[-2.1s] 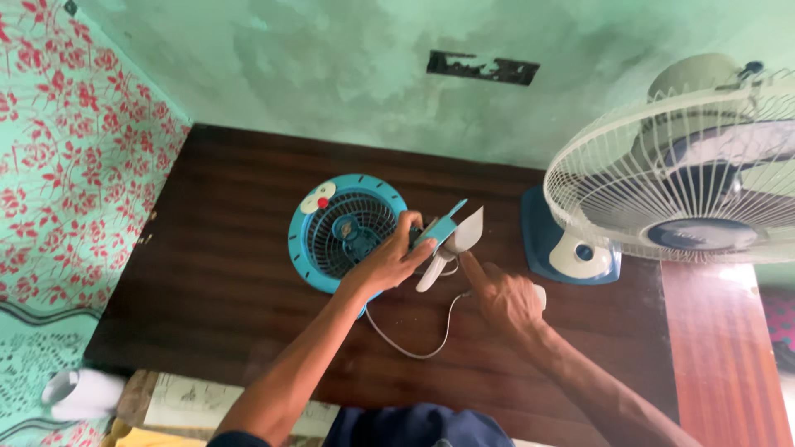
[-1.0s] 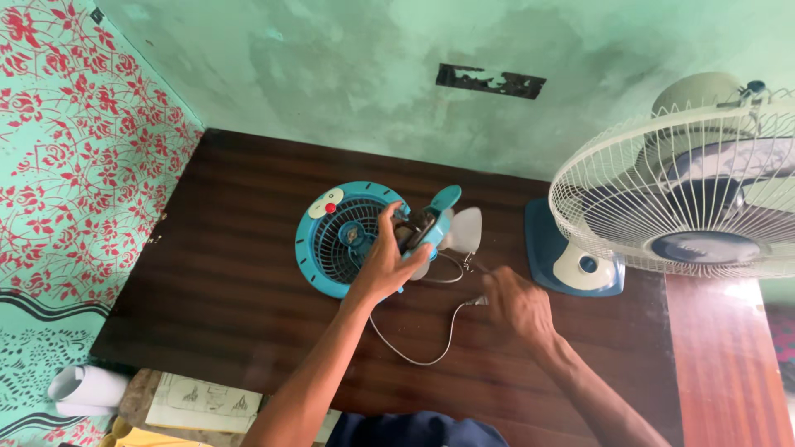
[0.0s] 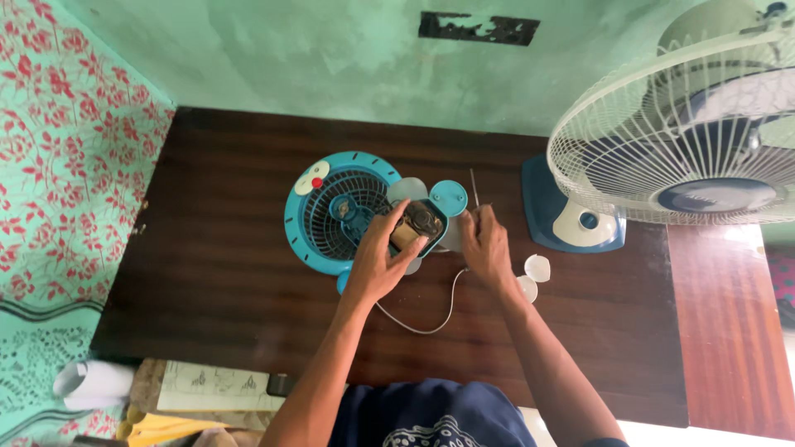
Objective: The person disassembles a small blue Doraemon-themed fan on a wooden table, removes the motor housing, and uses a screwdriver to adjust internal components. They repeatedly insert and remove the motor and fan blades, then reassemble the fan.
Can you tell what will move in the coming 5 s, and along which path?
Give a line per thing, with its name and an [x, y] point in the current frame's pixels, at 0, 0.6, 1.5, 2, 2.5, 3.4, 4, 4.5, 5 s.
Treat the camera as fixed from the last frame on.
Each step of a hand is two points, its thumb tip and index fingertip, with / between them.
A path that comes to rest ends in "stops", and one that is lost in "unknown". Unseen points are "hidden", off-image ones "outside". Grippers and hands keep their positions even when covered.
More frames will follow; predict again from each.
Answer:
fan motor in blue housing with white blades: [420, 225] [424, 214] [422, 210] [414, 210] [414, 213] [443, 251] [447, 258] [421, 206] [449, 221]
dark-handled screwdriver: [476, 206] [500, 208] [529, 207] [478, 200] [477, 198] [476, 194] [464, 187] [513, 195] [496, 203]
left hand: [423, 243]/[406, 202] [428, 237]/[411, 190] [416, 225]/[398, 199] [401, 221]/[383, 203] [402, 229]/[387, 208] [409, 278]/[455, 227] [431, 286]/[453, 241] [416, 233]/[404, 193] [438, 245]/[429, 205]
right hand: [465, 211]/[474, 221] [484, 212]/[479, 215] [517, 198]/[501, 190] [469, 194]/[455, 184] [469, 196]/[454, 192] [467, 203]/[450, 207] [455, 201]/[443, 205] [504, 195]/[495, 192] [495, 207]/[490, 206]

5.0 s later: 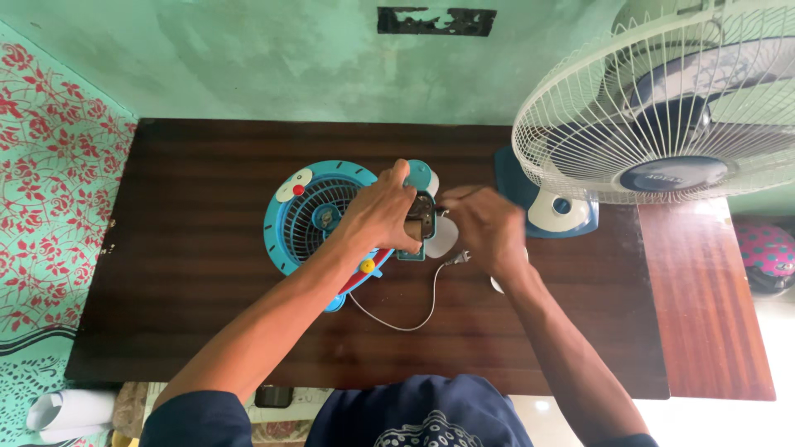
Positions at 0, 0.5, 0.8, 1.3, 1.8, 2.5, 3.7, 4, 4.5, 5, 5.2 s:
fan motor in blue housing with white blades: [420, 220] [417, 218] [416, 217] [417, 210] [416, 205] [407, 196] [398, 199] [403, 197] [404, 191] [399, 196] [398, 202]
dark-handled screwdriver: [463, 198] [443, 210] [453, 203] [472, 189] [516, 182] [534, 159] [453, 188] [463, 193] [452, 197] [476, 215] [472, 207]
left hand: [412, 245]/[399, 206] [408, 245]/[406, 205] [408, 251]/[397, 211] [407, 240]/[393, 203] [409, 234]/[396, 186] [405, 229]/[405, 177] [388, 191]/[385, 183] [392, 198]/[394, 198] [398, 195]/[394, 189] [399, 204]/[390, 194] [407, 219]/[394, 192]
right hand: [459, 203]/[454, 203] [451, 220]/[441, 213] [453, 203]/[448, 205] [473, 183]/[462, 179] [488, 183]/[478, 183] [518, 182]/[507, 185] [441, 201]/[428, 203] [436, 207]/[426, 201] [441, 214]/[440, 205] [470, 215]/[471, 226] [458, 216]/[448, 230]

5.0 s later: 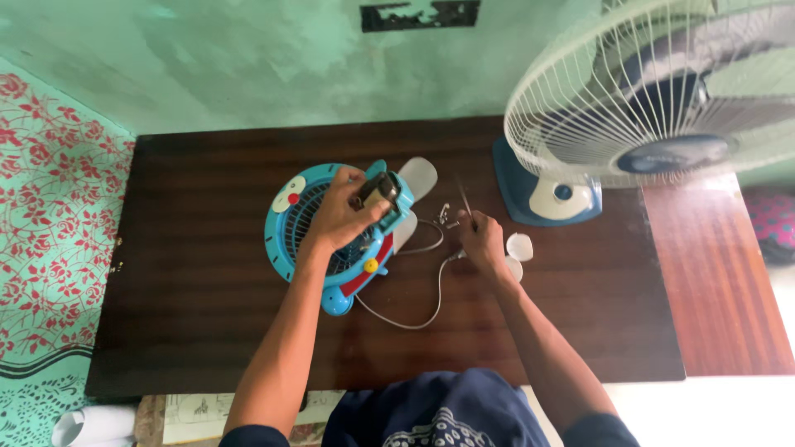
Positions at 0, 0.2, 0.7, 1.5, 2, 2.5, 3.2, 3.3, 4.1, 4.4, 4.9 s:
fan motor in blue housing with white blades: [388, 197] [384, 204] [397, 232] [401, 248] [400, 231] [351, 229] [324, 206] [318, 205] [338, 222] [353, 225] [363, 216]
dark-handled screwdriver: [468, 211] [462, 204] [442, 189] [444, 168] [446, 153] [418, 186] [403, 193] [405, 193] [417, 185] [431, 192] [432, 188]
left hand: [388, 207]/[379, 196] [396, 221]/[382, 194] [409, 259]/[390, 207] [395, 248]/[385, 222] [417, 274]/[379, 211] [331, 234]/[346, 215] [321, 219]/[333, 193] [321, 219]/[325, 190] [380, 251]/[326, 191] [386, 254]/[345, 203] [377, 240]/[351, 198]
right hand: [462, 211]/[464, 222] [448, 214]/[439, 228] [432, 218]/[401, 215] [435, 225]/[412, 216] [434, 216]/[418, 198] [384, 220]/[405, 216] [365, 222]/[391, 213] [369, 215]/[396, 211] [394, 212]/[388, 201] [408, 204]/[394, 202] [422, 201]/[403, 205]

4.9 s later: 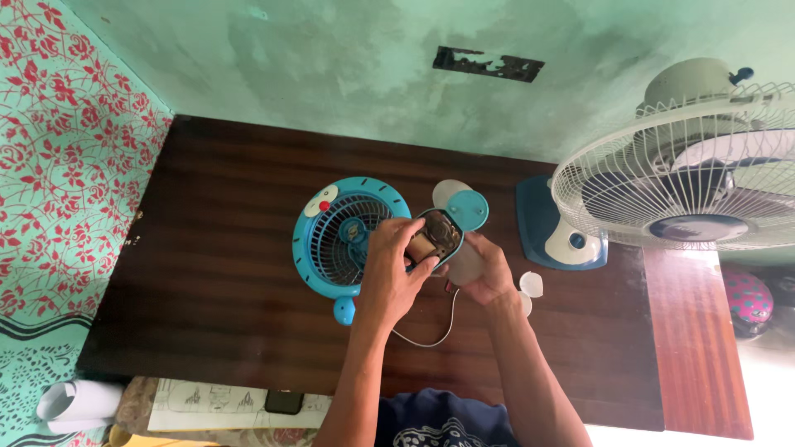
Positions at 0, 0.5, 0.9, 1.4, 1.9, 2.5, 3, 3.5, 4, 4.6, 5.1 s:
blue Doraemon fan body: [350, 237] [350, 237] [350, 237] [350, 237] [361, 234] [375, 224] [374, 224] [379, 224] [381, 233] [390, 233] [391, 235]
fan motor in blue housing with white blades: [436, 237] [425, 234] [419, 232] [432, 225] [462, 262] [450, 305] stops
dark-handled screwdriver: [489, 221] [485, 218] [482, 215] [500, 223] [528, 252] [495, 291] [513, 287] [483, 269] [410, 228] [389, 214] [394, 217]
left hand: [437, 260]/[423, 218] [413, 269]/[399, 222] [363, 230]/[368, 226] [357, 247]/[363, 241] [399, 297]/[401, 260] [392, 288]/[411, 262] [393, 291]/[412, 263] [352, 231]/[323, 197] [340, 222]/[323, 198] [355, 223]/[333, 192] [358, 223]/[335, 192]
right hand: [471, 231]/[450, 231] [467, 226]/[447, 226] [467, 221]/[455, 217] [482, 224]/[470, 220] [508, 259]/[498, 261] [483, 305]/[468, 298] [504, 303]/[511, 299] [470, 242]/[461, 235] [402, 228]/[399, 219] [392, 214]/[396, 217] [398, 216]/[402, 220]

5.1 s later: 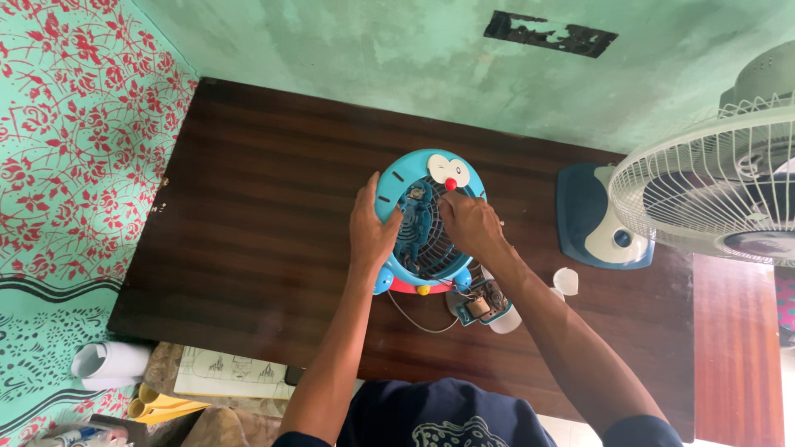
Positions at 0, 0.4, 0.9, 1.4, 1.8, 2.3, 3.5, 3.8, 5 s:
dark-handled screwdriver: [436, 202] [437, 202] hidden hidden hidden hidden hidden hidden [517, 214]
left hand: [399, 207]/[376, 171] [401, 208]/[379, 172] [403, 211]/[391, 171] [404, 211]/[383, 173] [401, 207]/[381, 172] [400, 209]/[383, 173] [394, 204]/[379, 171] [395, 204]/[377, 169] [416, 200]/[414, 191]
right hand: [442, 202]/[444, 205] [443, 203]/[443, 205] [439, 220]/[437, 212] [429, 198]/[433, 187] [430, 195]/[433, 182] [431, 196]/[433, 181] [431, 199]/[429, 183] [432, 201]/[432, 185] [537, 212]/[536, 211]

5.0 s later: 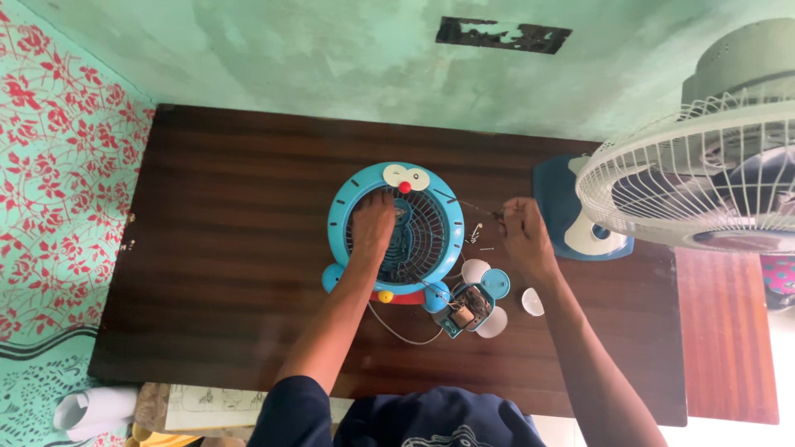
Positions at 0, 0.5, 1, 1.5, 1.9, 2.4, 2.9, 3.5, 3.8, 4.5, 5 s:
dark-handled screwdriver: [486, 211] [523, 231] [519, 234] [453, 195] [437, 195] [437, 195] [441, 198] [457, 190] [470, 208] [517, 215] [542, 212]
left hand: [386, 204]/[383, 195] [488, 218]/[488, 224] [498, 211]/[496, 212] [388, 216]/[389, 213] [396, 214]/[395, 205] [390, 218]/[390, 217] [386, 218]/[389, 216] [405, 217]/[402, 212] [436, 226]/[435, 225] [463, 227]/[469, 218] [478, 235]/[475, 229]
right hand: [506, 208]/[505, 205] [539, 240]/[535, 238] [522, 245]/[518, 234] [465, 214]/[459, 208] [450, 215]/[447, 211] [450, 217]/[447, 216] [454, 219]/[449, 215] [468, 219]/[462, 214] [454, 231]/[441, 232] [495, 232]/[491, 235] [508, 234]/[487, 242]

